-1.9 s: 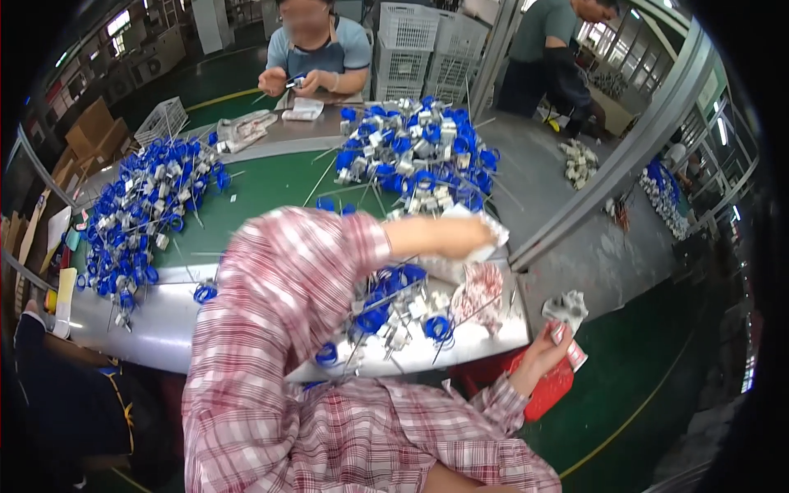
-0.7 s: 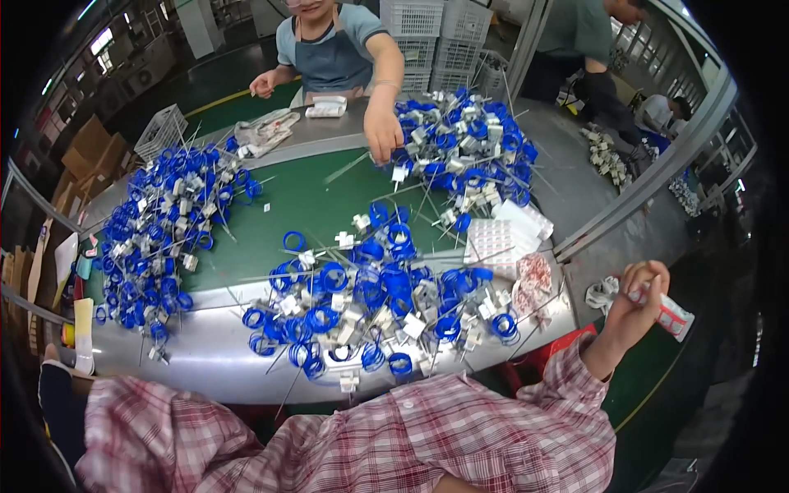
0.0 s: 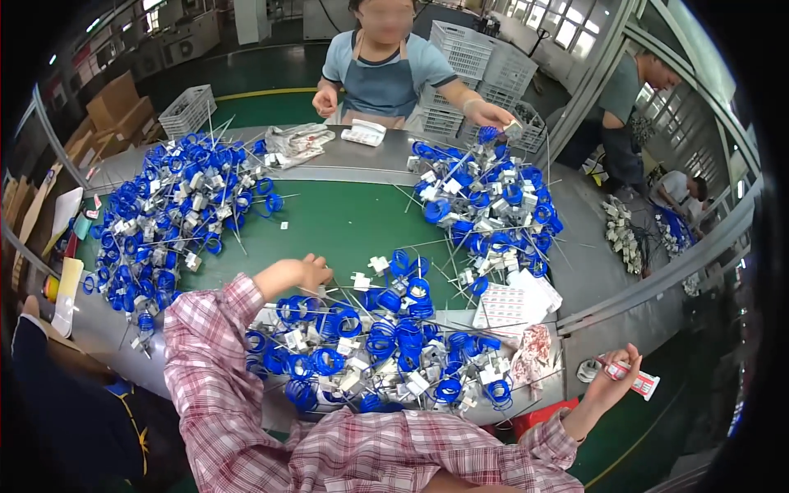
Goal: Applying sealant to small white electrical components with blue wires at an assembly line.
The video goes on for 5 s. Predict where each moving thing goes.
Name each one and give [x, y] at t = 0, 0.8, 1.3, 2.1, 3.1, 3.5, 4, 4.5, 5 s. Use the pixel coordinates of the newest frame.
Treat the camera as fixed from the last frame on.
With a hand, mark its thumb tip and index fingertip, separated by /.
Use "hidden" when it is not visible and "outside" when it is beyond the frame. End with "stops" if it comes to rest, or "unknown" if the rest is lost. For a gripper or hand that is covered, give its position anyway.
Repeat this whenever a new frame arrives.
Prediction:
red and white sealant tube: [632, 378] [637, 352] [612, 383] [562, 375] [599, 389] [637, 404] [609, 457] [597, 448] [599, 443]
white component with blue coil: [319, 290] [163, 208] [180, 278] [539, 343] [549, 305] [582, 374] [484, 437] [492, 417] [495, 421]
left hand: [319, 304]/[325, 286] [158, 205]/[125, 195] [154, 280]/[158, 231] [526, 353]/[538, 337] [546, 318]/[547, 303] [562, 376]/[586, 316] [455, 466]/[490, 382] [454, 423]/[510, 388] [464, 423]/[514, 393]
right hand: [638, 357]/[630, 346] [646, 329]/[641, 289] [629, 379]/[621, 350] [571, 371]/[566, 355] [600, 393]/[603, 374] [656, 396]/[637, 399] [636, 445]/[615, 435] [620, 446]/[586, 446] [623, 441]/[587, 447]

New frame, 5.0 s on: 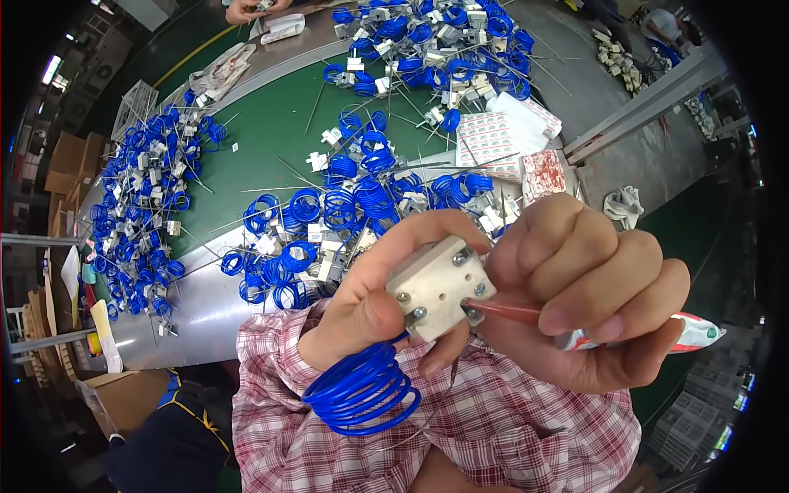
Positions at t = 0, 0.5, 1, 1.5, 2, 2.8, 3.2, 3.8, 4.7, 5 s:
red and white sealant tube: [635, 333] [642, 340] [641, 354] [644, 316] [662, 256] [660, 293] [637, 239] [664, 183] [649, 162] [648, 160]
white component with blue coil: [440, 290] [435, 287] [428, 285] [429, 280] [442, 294] [468, 285] [405, 256] [78, 222] hidden hidden
white component with blue coil: hidden hidden hidden hidden hidden hidden hidden [273, 267] [224, 256] [189, 275]
left hand: [327, 304]/[474, 237] [347, 305]/[473, 235] [336, 297]/[459, 235] [360, 260]/[466, 229] [375, 290]/[477, 252] [378, 288]/[488, 236] [346, 258]/[412, 194] [86, 205]/[91, 203] [225, 264]/[218, 251] [190, 277]/[178, 271]
right hand: [678, 332]/[613, 340] [678, 345]/[610, 339] [669, 377]/[594, 337] [672, 377]/[585, 334] [674, 313]/[600, 300] [683, 296]/[621, 310] [680, 198]/[629, 214] [684, 164]/[637, 157] [662, 138]/[626, 119] [655, 138]/[623, 115]

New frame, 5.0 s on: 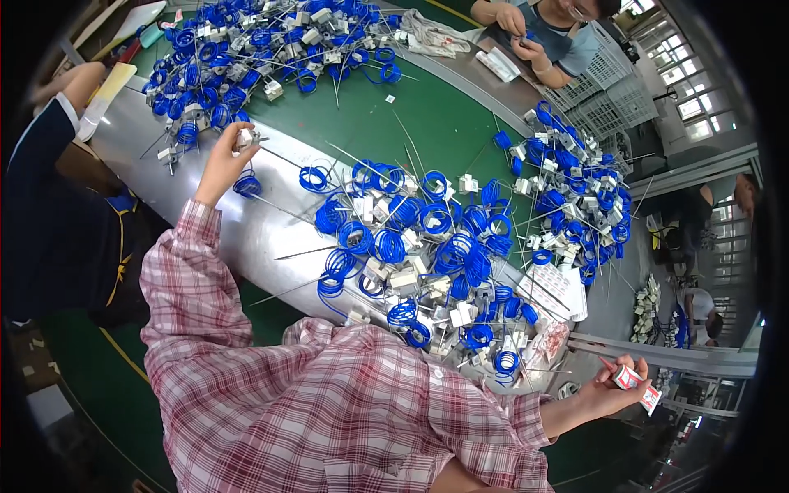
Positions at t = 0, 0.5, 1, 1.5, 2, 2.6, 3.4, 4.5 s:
red and white sealant tube: [636, 387] [626, 410] [620, 412] [630, 427] [632, 428] [629, 439] [630, 448] [635, 423]
white component with blue coil: [245, 138] [139, 89] [441, 268] [494, 314] [506, 318] [503, 341] [498, 347] [520, 339]
left hand: [257, 146]/[251, 128] [94, 64]/[158, 38] [498, 320]/[512, 288] [545, 367]/[564, 351] [561, 373]/[576, 355] [553, 392]/[572, 375] [552, 398]/[573, 373] [553, 385]/[574, 363]
right hand: [649, 380]/[644, 357] [639, 407]/[642, 381] [634, 417]/[638, 388] [636, 430]/[663, 400] [635, 437]/[671, 404] [630, 453]/[672, 423] [626, 468]/[676, 432] [641, 429]/[676, 389]

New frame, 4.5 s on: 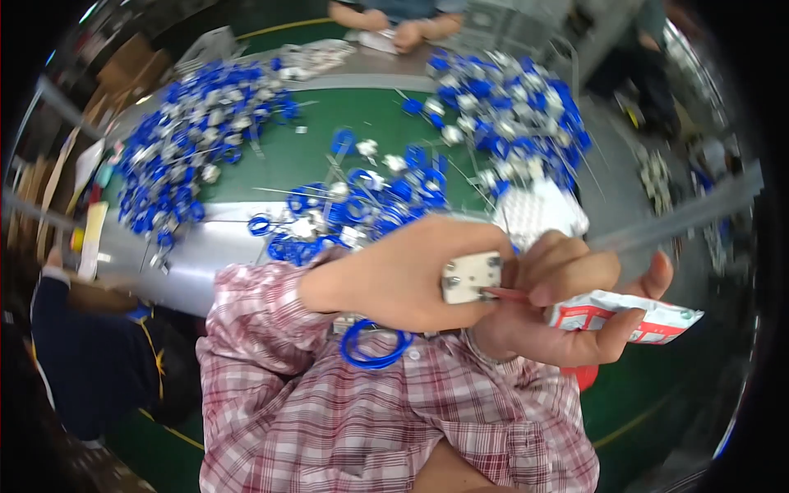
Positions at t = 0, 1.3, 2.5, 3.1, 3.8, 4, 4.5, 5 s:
red and white sealant tube: [620, 318] [574, 292] [670, 399] [614, 393] [483, 255] [529, 236] [549, 207] [560, 221]
white component with blue coil: hidden [527, 289] [527, 289] [546, 275] [472, 207] [442, 169] [444, 153] [421, 144]
white component with blue coil: hidden hidden hidden [509, 280] [491, 237] [483, 252] [499, 263] [511, 278]
left hand: [479, 310]/[496, 274] [544, 235]/[552, 231] [575, 288]/[578, 281] [530, 278]/[547, 273] [472, 228]/[495, 183] [435, 185]/[464, 140] [441, 168]/[452, 124] [424, 154]/[432, 111]
right hand: [638, 324]/[665, 238] [574, 275]/[570, 268] [674, 406]/[671, 394] [622, 380]/[619, 367] [475, 257]/[487, 242] [495, 224]/[491, 214] [504, 209]/[488, 203] [510, 225]/[500, 221]

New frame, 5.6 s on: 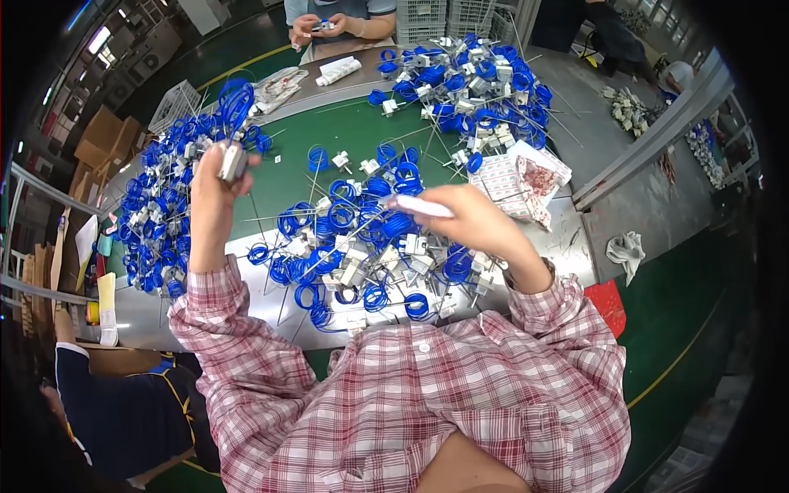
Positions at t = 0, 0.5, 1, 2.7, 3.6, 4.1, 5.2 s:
red and white sealant tube: [420, 206] [601, 156] [608, 195] [491, 326] [481, 312] [449, 296] [671, 216]
white component with blue coil: [232, 163] [201, 225] [161, 254] [369, 270] [358, 270] [356, 268] [122, 199]
left hand: [213, 148]/[235, 146] [167, 214]/[204, 205] [152, 257]/[162, 239] [332, 139]/[408, 256] [330, 140]/[409, 257] [328, 142]/[392, 247] [121, 198]/[119, 203]
right hand: [425, 221]/[421, 210] [609, 145]/[585, 138] [603, 181]/[595, 172] [569, 339]/[451, 297] [548, 328]/[441, 299] [509, 299]/[412, 292] [660, 187]/[645, 188]

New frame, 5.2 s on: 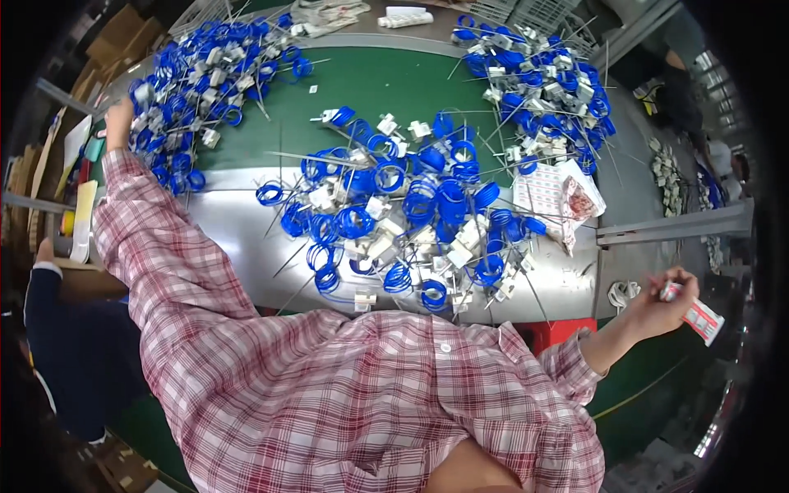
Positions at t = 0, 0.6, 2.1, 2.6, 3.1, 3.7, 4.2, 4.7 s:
red and white sealant tube: [693, 312] [614, 275] [589, 292] [692, 288] [715, 343] [698, 336] [697, 335] [700, 352]
white component with blue coil: hidden [320, 98] [276, 89] [199, 51] [538, 202] [551, 231] [554, 232] [556, 220]
red-stained wiping paper: [576, 205] [576, 205] [575, 260] [602, 269] hidden hidden hidden hidden
left hand: [135, 92]/[131, 97] [322, 136]/[339, 110] [278, 99]/[276, 78] [223, 51]/[211, 28] [569, 238]/[583, 184] [566, 284]/[587, 210] [562, 280]/[600, 210] [569, 270]/[599, 200]
right hand: [695, 284]/[684, 277] [617, 254]/[612, 247] [589, 281]/[591, 280] [701, 273]/[689, 261] [732, 339]/[715, 307] [713, 339]/[681, 315] [715, 336]/[681, 312] [706, 352]/[675, 307]

